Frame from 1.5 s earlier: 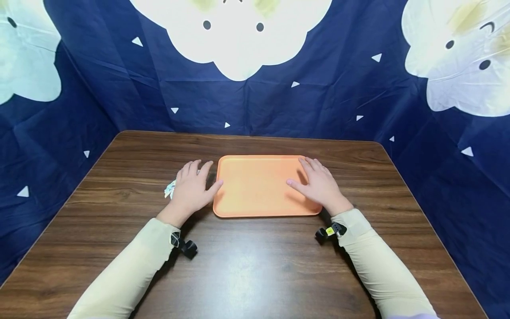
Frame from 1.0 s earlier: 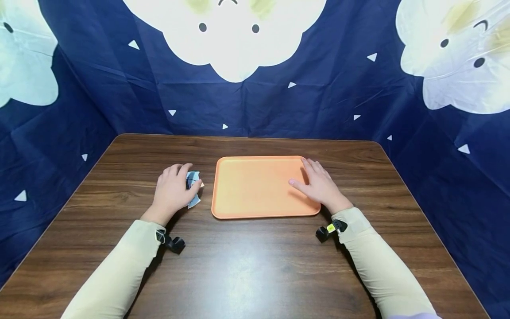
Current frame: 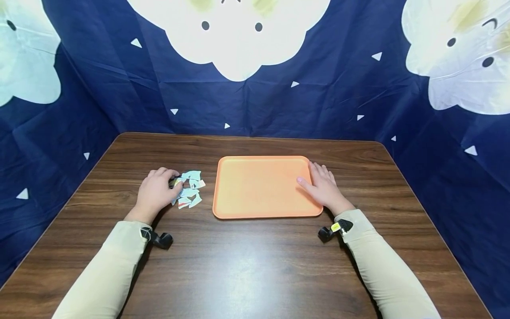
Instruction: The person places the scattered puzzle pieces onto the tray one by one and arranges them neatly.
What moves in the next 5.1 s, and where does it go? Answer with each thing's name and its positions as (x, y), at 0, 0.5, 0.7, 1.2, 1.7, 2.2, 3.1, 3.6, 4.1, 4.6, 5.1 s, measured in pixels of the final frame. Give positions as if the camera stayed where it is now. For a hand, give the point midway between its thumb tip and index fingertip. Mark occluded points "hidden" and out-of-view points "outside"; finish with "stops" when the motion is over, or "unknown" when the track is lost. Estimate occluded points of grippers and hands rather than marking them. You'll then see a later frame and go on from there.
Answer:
pale blue puzzle piece with yellow and pink print: (178, 182) (167, 178) (166, 179) (166, 179) (170, 176) (185, 172) (201, 166) (210, 162) (222, 160) (234, 160) (242, 163)
left hand: (171, 179) (159, 177) (156, 180) (154, 182) (159, 179) (175, 175) (191, 169) (200, 165) (213, 163) (226, 162) (234, 165)

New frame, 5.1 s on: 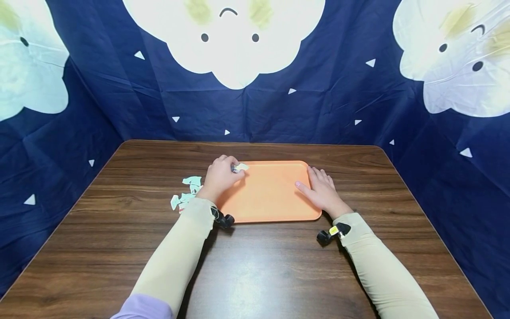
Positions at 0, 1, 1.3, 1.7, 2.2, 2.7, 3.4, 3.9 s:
pale blue puzzle piece with yellow and pink print: (241, 167) (242, 173) (242, 174) (242, 174) (243, 175) (243, 177) stops
left hand: (233, 169) (235, 175) (236, 174) (236, 174) (237, 176) (238, 178) (213, 169) (186, 172)

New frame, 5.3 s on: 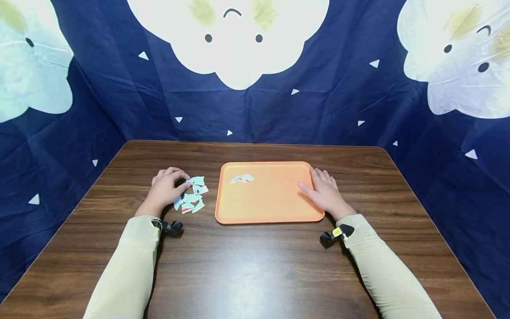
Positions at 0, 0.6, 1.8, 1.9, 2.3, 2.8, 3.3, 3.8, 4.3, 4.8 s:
light blue puzzle piece with dark dot: (195, 181) (197, 180) (209, 175) (210, 175) (216, 174) (227, 173) (239, 173) (252, 171) (260, 173) (265, 176)
left hand: (180, 182) (181, 181) (192, 177) (194, 176) (201, 176) (212, 174) (225, 174) (237, 172) (247, 174) (252, 176)

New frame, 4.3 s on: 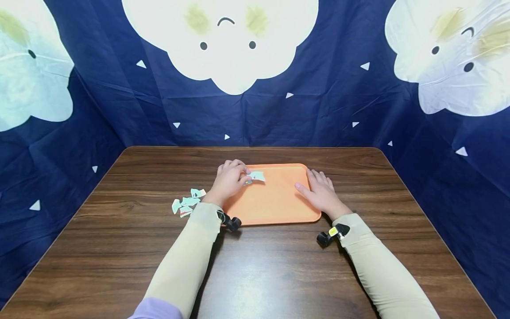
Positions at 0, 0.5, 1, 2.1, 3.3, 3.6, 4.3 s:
left hand: (244, 176) (249, 178) (249, 181) (250, 182) (222, 177) (211, 178) (182, 186)

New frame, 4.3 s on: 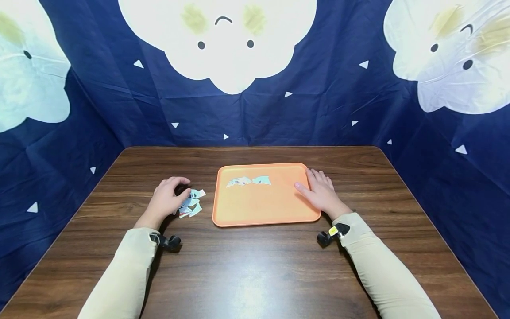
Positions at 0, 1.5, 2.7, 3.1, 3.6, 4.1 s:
plain light blue puzzle piece: (190, 201) (190, 201) (188, 195) (186, 195) (183, 192) (182, 190)
left hand: (181, 187) (175, 197) (178, 195) (182, 195) (174, 193) (171, 193)

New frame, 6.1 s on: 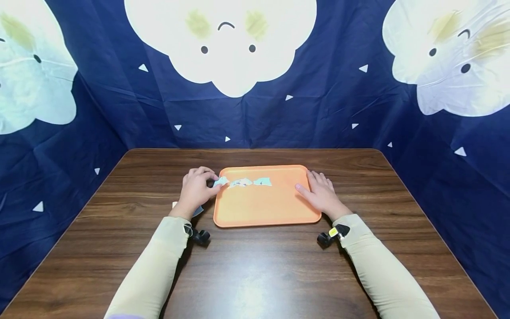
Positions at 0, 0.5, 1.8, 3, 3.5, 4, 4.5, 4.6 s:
plain light blue puzzle piece: (221, 181) (232, 180) (261, 175) (280, 180) stops
left hand: (212, 184) (223, 183) (253, 177) (274, 183) (273, 185) (273, 182) (256, 171) (251, 170)

